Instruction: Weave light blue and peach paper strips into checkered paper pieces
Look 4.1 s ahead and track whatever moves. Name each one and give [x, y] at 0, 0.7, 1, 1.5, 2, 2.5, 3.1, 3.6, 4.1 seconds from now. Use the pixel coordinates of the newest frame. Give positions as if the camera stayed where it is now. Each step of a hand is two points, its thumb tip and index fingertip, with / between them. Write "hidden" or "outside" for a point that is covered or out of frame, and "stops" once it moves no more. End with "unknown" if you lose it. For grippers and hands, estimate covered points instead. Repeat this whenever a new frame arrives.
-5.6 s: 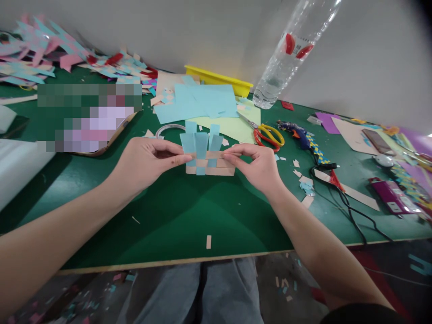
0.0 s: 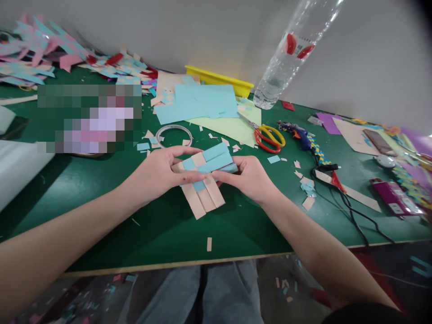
woven light blue and peach paper piece: [203, 178] [202, 182] [200, 180] [200, 181] [199, 182] [205, 167] [206, 162] stops
left hand: [205, 177]/[201, 155] [205, 179]/[201, 163] [204, 174]/[197, 160] [206, 176]/[200, 169] [205, 177]/[199, 173] [203, 171]/[204, 160] [196, 158]/[186, 154] [193, 158]/[190, 155] [193, 155]/[190, 153]
right hand: [210, 179]/[212, 173] [216, 170]/[212, 166] [219, 168]/[228, 160] [216, 169]/[219, 170] [214, 172]/[220, 174] [221, 163]/[221, 163] [222, 160]/[222, 160] [219, 163]/[219, 163] [220, 160]/[220, 161]

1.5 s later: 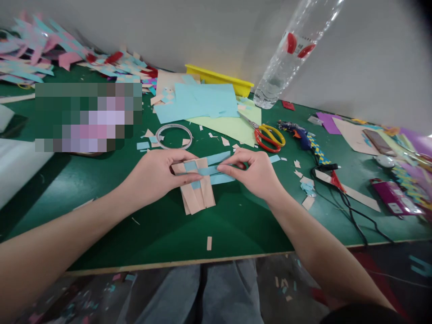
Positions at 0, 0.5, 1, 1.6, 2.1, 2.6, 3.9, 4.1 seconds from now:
woven light blue and peach paper piece: [200, 180] [199, 181] [205, 166] stops
left hand: [206, 175]/[200, 169] [205, 176]/[199, 172] [203, 170]/[204, 159] [197, 157]/[187, 153] [194, 157]/[190, 154] [193, 154]/[190, 152] [192, 155]/[190, 154] [194, 155]/[192, 156]
right hand: [216, 168]/[219, 169] [214, 172]/[220, 173] [221, 162]/[221, 162] [223, 159]/[222, 160] [219, 162]/[219, 162] [221, 159]/[220, 160] [222, 157]/[222, 162] [220, 162]/[219, 159]

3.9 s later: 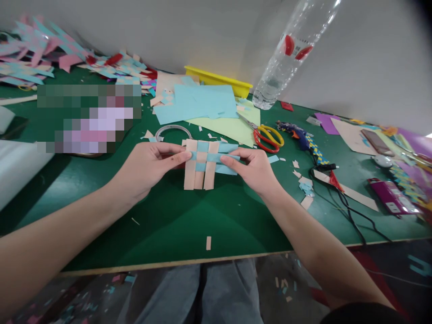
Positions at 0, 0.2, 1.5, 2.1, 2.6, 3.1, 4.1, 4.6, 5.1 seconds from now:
woven light blue and peach paper piece: [204, 162] [204, 164] [205, 164] [203, 164] [208, 183] stops
left hand: [191, 155]/[189, 154] [193, 156]/[191, 156] [193, 156]/[193, 156] [192, 155]/[188, 158] [196, 167]/[188, 160] [199, 184]/[191, 167] [198, 187]/[199, 175] [200, 188]/[201, 170] [198, 186]/[197, 175]
right hand: [220, 158]/[221, 162] [219, 162]/[218, 159] [218, 161]/[219, 164] [223, 154]/[226, 165] [225, 159]/[230, 158] [206, 186]/[201, 175] stops

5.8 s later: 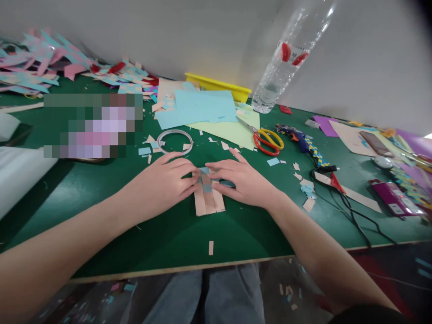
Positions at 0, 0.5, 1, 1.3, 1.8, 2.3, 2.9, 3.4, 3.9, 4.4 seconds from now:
left hand: [198, 185]/[197, 184] [202, 190]/[200, 183] [200, 188]/[206, 182] [200, 188]/[206, 181] [204, 189]/[207, 182] [206, 194]/[203, 186] [204, 185]/[198, 183] [204, 188]/[198, 185] [207, 192]/[201, 182] [202, 180]/[200, 182]
right hand: [213, 186]/[209, 183] [215, 183]/[211, 181] [215, 183]/[219, 182] [214, 180]/[216, 180] [214, 176]/[209, 175] [209, 175]/[215, 181] [207, 171]/[216, 176] [206, 177]/[216, 176] stops

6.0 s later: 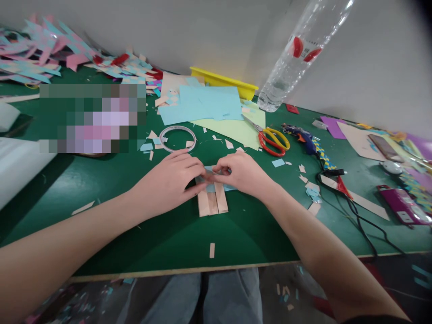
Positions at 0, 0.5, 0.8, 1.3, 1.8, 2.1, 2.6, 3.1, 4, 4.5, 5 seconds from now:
right hand: [208, 177]/[220, 179] [207, 180]/[224, 180] [207, 194]/[222, 181] [206, 200]/[220, 180] [207, 200]/[222, 180] [207, 202]/[222, 181] [210, 182]/[225, 181] [214, 174]/[222, 180] [210, 185]/[221, 179] [210, 180]/[222, 180] [208, 179]/[219, 178]

